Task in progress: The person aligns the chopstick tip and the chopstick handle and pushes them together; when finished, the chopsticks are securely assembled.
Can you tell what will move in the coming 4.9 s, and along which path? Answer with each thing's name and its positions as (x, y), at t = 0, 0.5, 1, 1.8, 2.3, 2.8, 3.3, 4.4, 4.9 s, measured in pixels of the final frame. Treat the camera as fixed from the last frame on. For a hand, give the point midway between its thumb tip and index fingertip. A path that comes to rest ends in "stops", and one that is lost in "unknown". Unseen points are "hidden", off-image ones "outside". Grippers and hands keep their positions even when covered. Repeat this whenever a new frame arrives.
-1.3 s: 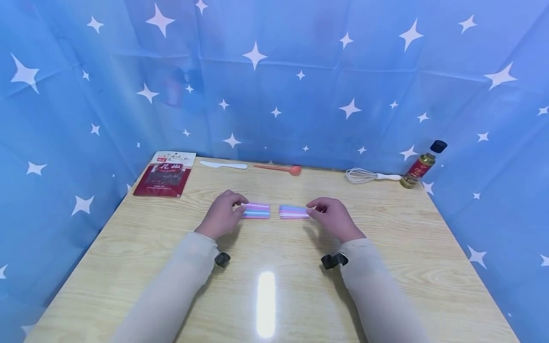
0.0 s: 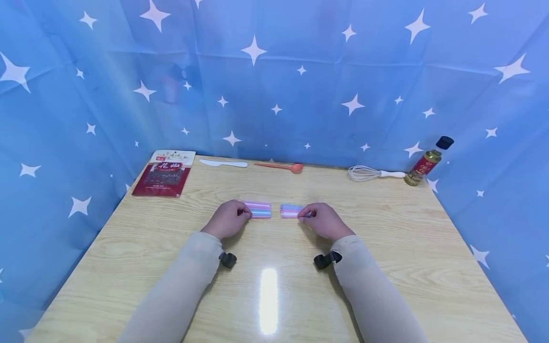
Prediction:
pink chopstick handle: (257, 218) (257, 218) (258, 219) (259, 213) (260, 204) stops
pink chopstick tip: (293, 217) (293, 218) (293, 221) (291, 212) (288, 201) stops
left hand: (256, 217) (257, 217) (254, 217) (255, 215) (259, 208) stops
right hand: (307, 220) (307, 219) (308, 223) (306, 213) (304, 203) stops

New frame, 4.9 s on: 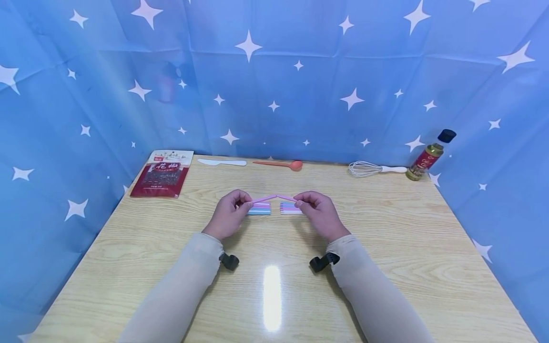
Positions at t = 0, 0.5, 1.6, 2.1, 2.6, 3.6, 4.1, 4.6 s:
pink chopstick handle: (261, 200) (262, 201) (263, 205) (262, 205) (262, 204) (263, 205) (262, 204) (237, 192)
pink chopstick tip: (289, 199) (290, 200) (292, 205) (292, 204) (292, 204) (291, 205) (291, 204) (264, 188)
left hand: (257, 203) (258, 203) (260, 206) (259, 205) (261, 206) (261, 205) (260, 204) (235, 192)

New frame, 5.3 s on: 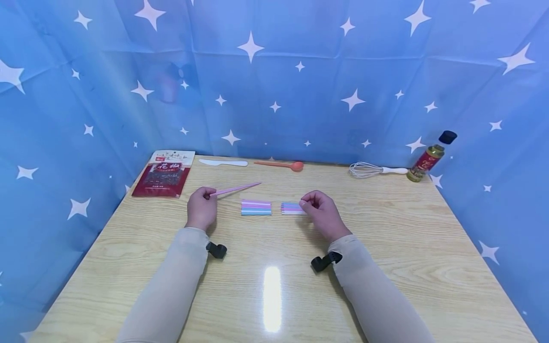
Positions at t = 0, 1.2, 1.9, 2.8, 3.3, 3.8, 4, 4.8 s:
pink chopstick handle: (224, 192) (240, 192) stops
left hand: (221, 193) (253, 210) (252, 209) (251, 211) (250, 214) (249, 213) (250, 211) (252, 205)
right hand: (308, 201) (306, 213) (308, 215) (312, 216) (313, 216) (311, 214) (308, 212) (304, 211)

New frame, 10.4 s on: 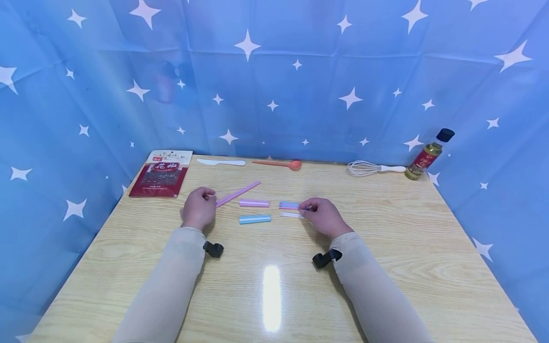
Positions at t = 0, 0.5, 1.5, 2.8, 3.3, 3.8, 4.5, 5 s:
white chopstick handle: (255, 219) (255, 219) (257, 218) (258, 212) (259, 211) (260, 211) (261, 208) (258, 204)
left hand: (222, 195) (250, 208) (252, 221) (254, 215) (254, 214) (254, 213) (255, 208) (253, 203)

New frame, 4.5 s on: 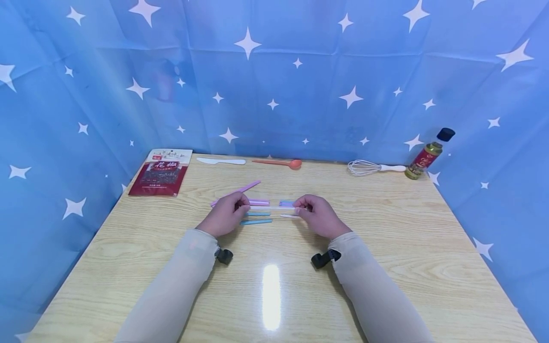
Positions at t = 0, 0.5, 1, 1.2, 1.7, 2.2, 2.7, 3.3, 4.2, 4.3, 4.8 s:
white chopstick handle: (261, 208) (259, 203) (259, 201) (258, 201) (240, 188) (221, 188) (223, 196) stops
white chopstick tip: (288, 208) (288, 203) (288, 202) (287, 202) (268, 184) (245, 181) stops
left hand: (255, 207) (253, 203) (253, 203) (253, 202) (236, 191) (217, 191) (218, 191) (250, 205) (251, 214) stops
right hand: (302, 209) (305, 204) (306, 202) (306, 203) (306, 200) (307, 209) (308, 216) stops

